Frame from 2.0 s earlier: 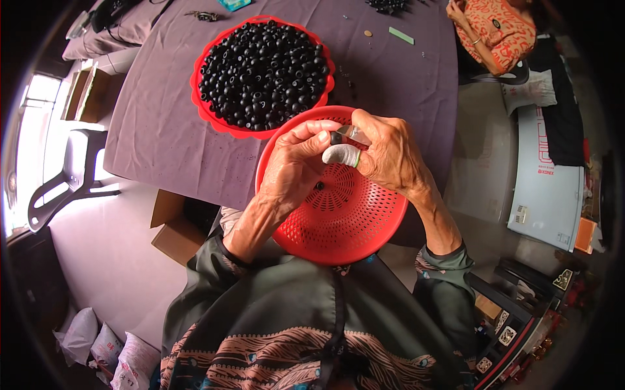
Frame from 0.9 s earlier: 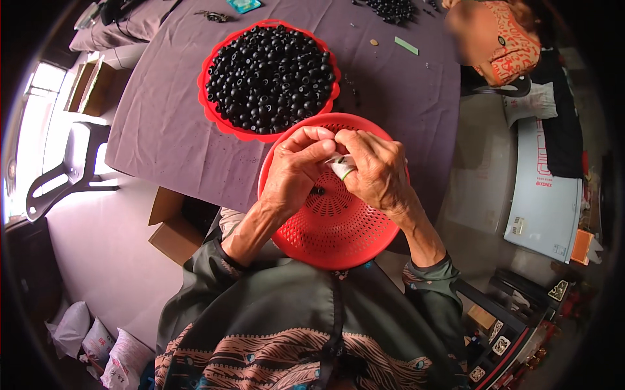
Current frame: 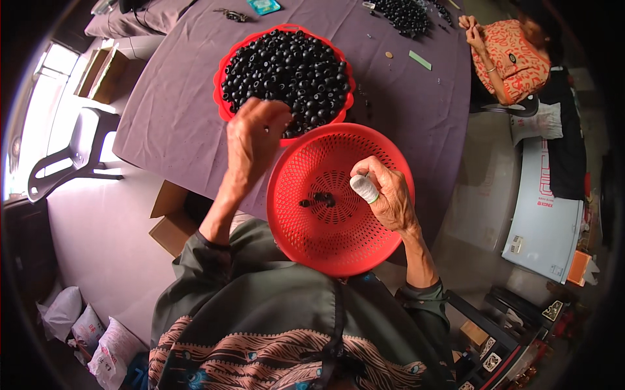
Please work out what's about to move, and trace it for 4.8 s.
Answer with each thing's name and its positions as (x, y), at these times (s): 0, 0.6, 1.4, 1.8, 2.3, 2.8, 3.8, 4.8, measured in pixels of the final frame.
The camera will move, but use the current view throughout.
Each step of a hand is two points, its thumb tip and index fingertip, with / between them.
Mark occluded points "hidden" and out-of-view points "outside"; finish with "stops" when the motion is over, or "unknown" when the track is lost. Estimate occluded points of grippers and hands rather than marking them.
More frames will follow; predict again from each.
small metal blade: hidden hidden (365, 146) (364, 148) (358, 148) (357, 147) (359, 146) (351, 153)
black bead: hidden (308, 108) (353, 149) (352, 150) (348, 151) (348, 150) stops
left hand: (290, 122)/(288, 115) (299, 110)/(302, 102) (341, 144)/(355, 135) (341, 143)/(354, 136) (339, 143)/(352, 137) (338, 141)/(351, 137) (331, 140)/(343, 136) (336, 142)/(346, 138)
right hand: (351, 182)/(358, 176) (350, 167)/(356, 169) (337, 172)/(362, 140) (336, 170)/(365, 145) (334, 165)/(360, 141) (334, 165)/(363, 146) (336, 158)/(352, 139) (330, 165)/(359, 153)

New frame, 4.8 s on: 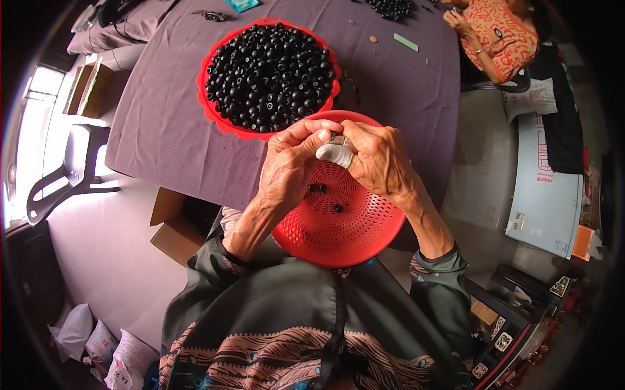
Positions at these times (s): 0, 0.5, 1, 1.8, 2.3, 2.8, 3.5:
small metal blade: (341, 140) (345, 130) (341, 133) (350, 132) (340, 134) (345, 133) (343, 144)
right hand: (320, 154)/(350, 139) (333, 140)/(339, 130) (314, 155)/(344, 129) (324, 151)/(344, 129) (314, 154)/(335, 125) (317, 153)/(340, 127) (320, 155)/(346, 142)

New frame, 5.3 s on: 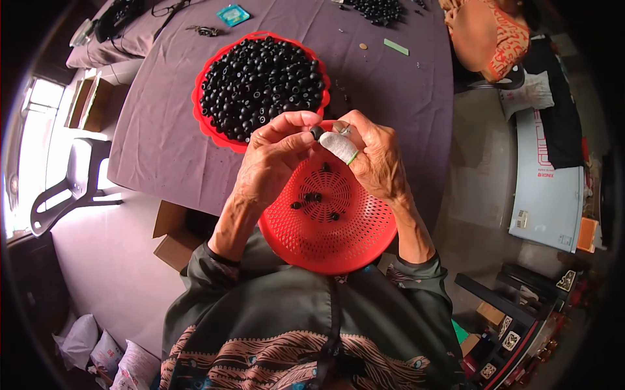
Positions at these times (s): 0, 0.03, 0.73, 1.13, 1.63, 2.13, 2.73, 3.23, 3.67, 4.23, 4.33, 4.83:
small metal blade: (344, 130) (345, 130) (341, 137) (341, 143) (336, 148) (340, 157) (341, 147) (339, 150) (347, 144) (337, 148) (339, 151) (344, 146)
black bead: (316, 133) (318, 133) (326, 144) (324, 146) (321, 151) stops
left hand: (306, 132)/(313, 118) (308, 133)/(314, 118) (317, 142)/(326, 128) (319, 146)/(329, 133) (319, 150)/(326, 137) (323, 152)/(330, 141) (321, 150)/(326, 139) stops
right hand: (325, 138)/(340, 134) (325, 140)/(340, 135) (316, 165)/(348, 140) (318, 166)/(339, 134) (319, 162)/(346, 145) (322, 173)/(354, 157) (317, 174)/(342, 141) (317, 166)/(348, 150) (319, 170)/(343, 140) (313, 169)/(343, 145) (315, 170)/(346, 149) (318, 170)/(350, 146)

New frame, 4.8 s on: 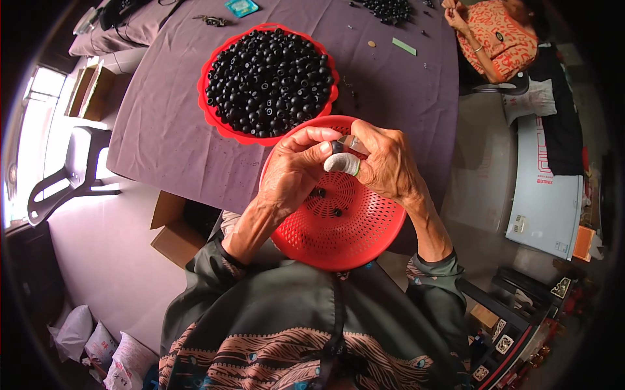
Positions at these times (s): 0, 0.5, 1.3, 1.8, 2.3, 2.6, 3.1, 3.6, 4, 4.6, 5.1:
small metal blade: (352, 142) (342, 152) (343, 185) (339, 186) (345, 173) (343, 133) (346, 132) (346, 129) (346, 134) (342, 142) (349, 136)
black bead: (337, 147) (334, 146) (323, 190) (317, 213) stops
black bead: hidden hidden hidden hidden hidden (320, 130) (335, 137) (334, 134) (335, 138) stops
left hand: (325, 144)/(333, 135) (326, 146)/(332, 137) (311, 163)/(314, 153) (259, 99)/(256, 88) (261, 94)/(262, 87) (305, 119)/(320, 118) (323, 126)/(339, 122) (319, 122)/(335, 119) (324, 127)/(335, 123) stops
right hand: (326, 165)/(358, 142) (323, 169)/(355, 151) (343, 185)/(345, 174) (324, 193)/(337, 180) (325, 181)/(341, 170) (320, 149)/(340, 133) (320, 156)/(346, 131) (320, 152)/(350, 133) (321, 153)/(346, 130) (321, 154)/(346, 136) (321, 161)/(355, 137)

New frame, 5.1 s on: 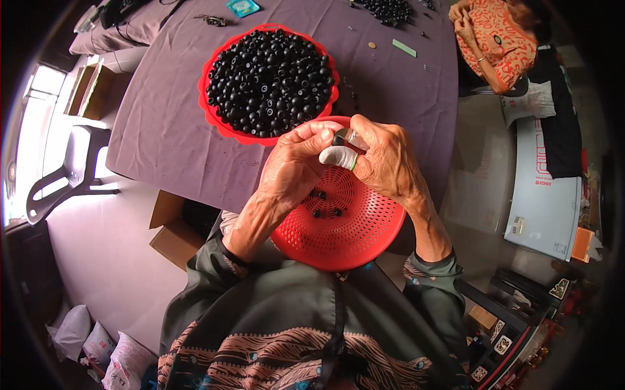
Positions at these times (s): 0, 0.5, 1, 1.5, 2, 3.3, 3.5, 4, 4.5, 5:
small metal blade: (349, 136) (344, 142) (346, 138) (343, 147) (346, 138) (346, 147) (342, 153) (362, 169) (365, 170) (360, 141)
black bead: (338, 140) (336, 140) (336, 141) (337, 144) (335, 142) (336, 150) (336, 150) (327, 158) (320, 165) (320, 165)
left hand: (327, 129)/(337, 128) (326, 132)/(337, 128) (326, 130)/(336, 128) (328, 137)/(336, 132) (324, 132)/(334, 130) (326, 140)/(334, 138) (328, 143)/(337, 141) (326, 182)/(329, 171) (289, 84)/(284, 77) (307, 114)/(320, 104)
right hand: (321, 161)/(354, 138) (319, 161)/(351, 139) (319, 162)/(351, 138) (324, 160)/(349, 145) (318, 163)/(351, 137) (322, 167)/(353, 149) (321, 171)/(352, 154) (342, 185)/(368, 172) (347, 182)/(369, 174) (338, 151)/(358, 144)

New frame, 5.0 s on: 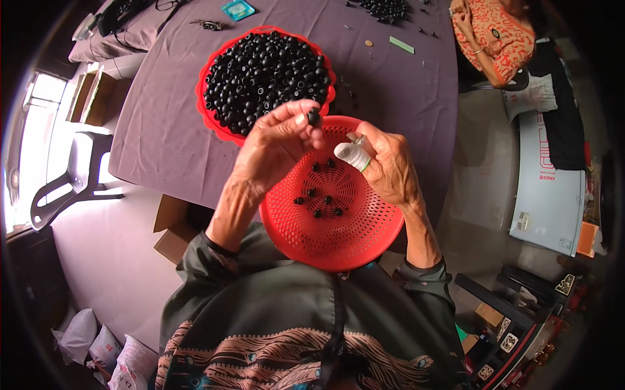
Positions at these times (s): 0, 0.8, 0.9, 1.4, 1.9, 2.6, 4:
small metal blade: (356, 140) (341, 139) (341, 138) (347, 135) (343, 138) stops
black bead: (313, 117) (325, 132) (328, 133) (327, 137) (333, 142) stops
left hand: (301, 115)/(315, 104) (318, 126)/(324, 120) (317, 129)/(324, 122) (315, 134)/(329, 124) (321, 137)/(331, 126) (327, 139)/(336, 131) (321, 139)/(331, 129)
right hand: (334, 152)/(355, 144) (329, 144)/(341, 132) (328, 143)/(340, 131) (319, 159)/(340, 130) (317, 161)/(344, 132) (326, 155)/(350, 141) (319, 159)/(350, 138)

